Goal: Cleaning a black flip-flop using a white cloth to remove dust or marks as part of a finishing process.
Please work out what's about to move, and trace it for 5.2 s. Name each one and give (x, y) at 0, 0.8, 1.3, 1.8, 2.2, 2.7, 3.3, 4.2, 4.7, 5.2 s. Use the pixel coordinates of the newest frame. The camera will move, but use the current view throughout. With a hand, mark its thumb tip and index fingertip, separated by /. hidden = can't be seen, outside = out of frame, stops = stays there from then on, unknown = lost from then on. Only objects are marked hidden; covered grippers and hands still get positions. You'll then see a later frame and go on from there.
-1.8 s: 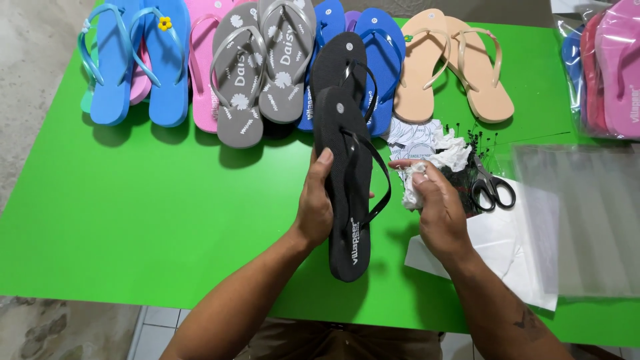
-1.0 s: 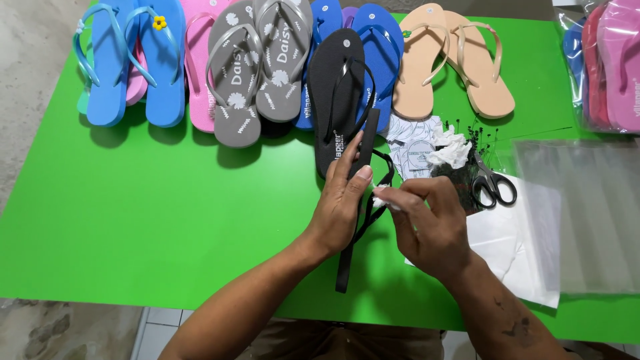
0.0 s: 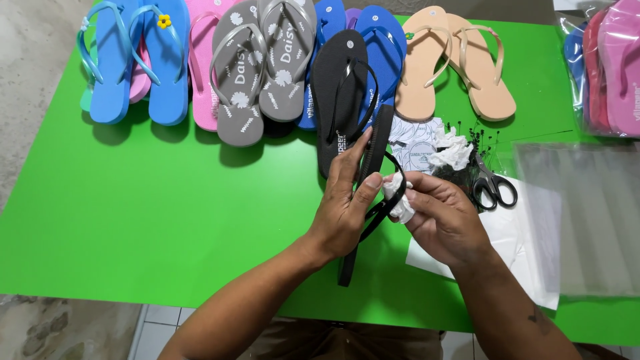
black flip-flop: (367, 193) (347, 185) (360, 184) (359, 184) (348, 173) (349, 174) (353, 182) (351, 180) (359, 186) (383, 227)
crumpled white cloth: (398, 198) (364, 225) (388, 196) (431, 183) (403, 198) (390, 200) (411, 179) (376, 198) (429, 172) (437, 176)
left hand: (378, 176)/(368, 128) (331, 149)/(334, 124) (341, 160)/(354, 141) (345, 149)/(379, 144) (337, 151)/(347, 124) (338, 155)/(338, 123) (331, 149)/(347, 130) (338, 157)/(339, 131) (334, 155)/(342, 132) (394, 185)/(410, 166)
right hand: (410, 195)/(391, 181) (362, 229)/(352, 214) (383, 197)/(384, 186) (436, 176)/(440, 168) (383, 198)/(390, 187) (381, 192)/(380, 187) (399, 186)/(399, 172) (381, 202)/(372, 189) (427, 172)/(439, 161) (432, 173)/(443, 161)

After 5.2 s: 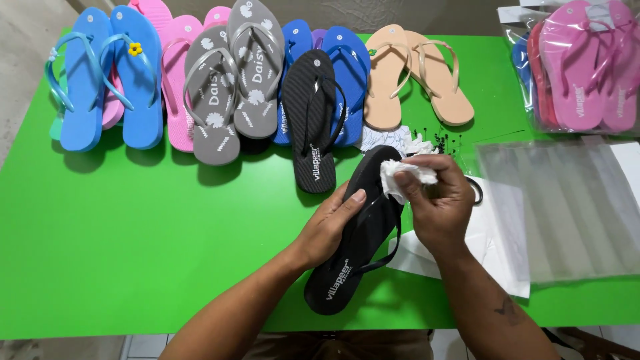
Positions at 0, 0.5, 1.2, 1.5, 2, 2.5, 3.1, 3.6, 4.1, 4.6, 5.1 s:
black flip-flop: (359, 231) (357, 235) (356, 226) (356, 224) (354, 219) (351, 213) (348, 203) (351, 196) (355, 193) (355, 176) (321, 155)
crumpled white cloth: (403, 179) (389, 175) (406, 174) (410, 173) (420, 164) (412, 176) (424, 164) (378, 180) (422, 157) (365, 193) (349, 225)
left hand: (365, 190)/(379, 171) (366, 192)/(378, 175) (356, 186)/(369, 168) (350, 186)/(364, 169) (350, 185)/(362, 160) (336, 179)/(345, 154) (315, 168)/(351, 171) (328, 172)/(359, 171) (338, 176)/(373, 172) (336, 178)/(366, 176) (311, 164)/(338, 151)
right hand: (398, 177)/(408, 165) (380, 174)/(377, 160) (391, 167)/(398, 163) (399, 160)/(406, 158) (401, 165)/(412, 145) (395, 174)/(401, 164) (405, 164)/(420, 157) (368, 184)/(382, 175) (407, 158)/(416, 163) (355, 191)/(366, 188) (341, 225)/(348, 219)

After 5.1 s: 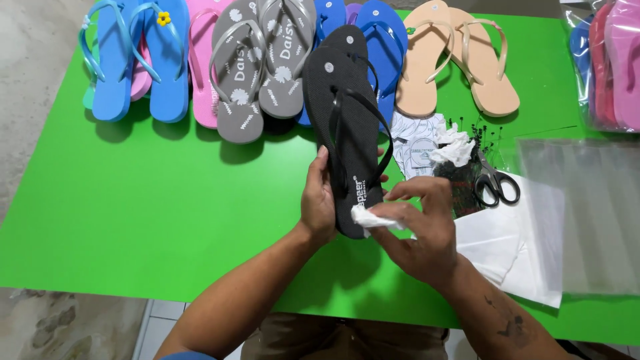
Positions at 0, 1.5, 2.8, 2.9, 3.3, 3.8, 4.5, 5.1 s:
black flip-flop: (349, 142) (385, 170) (411, 218) (409, 219) (384, 178) (372, 163) (360, 153) (362, 155)
crumpled white cloth: (374, 218) (410, 205) (499, 138) (492, 136) (497, 141) (393, 228) (424, 189) (413, 197)
left hand: (337, 150)/(368, 138) (351, 159)/(342, 122) (397, 233)/(416, 168) (395, 285)/(415, 162) (379, 191)/(368, 135) (355, 163)/(352, 130) (358, 157)/(322, 116) (350, 152)/(331, 118)
right hand: (365, 218)/(373, 212) (402, 198)/(401, 192) (492, 138)/(483, 132) (485, 137)/(478, 134) (489, 131)/(500, 130) (389, 221)/(385, 217) (418, 181)/(391, 167) (413, 187)/(388, 173)

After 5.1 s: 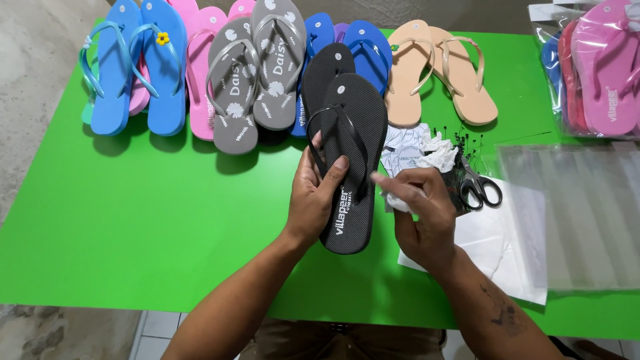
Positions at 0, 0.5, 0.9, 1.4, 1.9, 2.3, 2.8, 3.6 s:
black flip-flop: (353, 163) (351, 164) (359, 168) (331, 143) (329, 154) (336, 158) (337, 173) (369, 172)
crumpled white cloth: (401, 200) (412, 195) (416, 185) (396, 202) (397, 203) (383, 196) hidden hidden
left hand: (341, 160)/(323, 129) (338, 157)/(336, 134) (346, 162)/(341, 135) (343, 167)/(292, 126) (341, 159)/(328, 145) (345, 164)/(332, 150) (293, 134)/(302, 152) (302, 143)/(305, 127)
right hand: (401, 190)/(377, 178) (408, 188)/(415, 164) (420, 180)/(412, 167) (368, 204)/(374, 207) (411, 174)/(372, 180) (370, 200)/(362, 199) (398, 173)/(386, 194) (434, 156)/(425, 168)

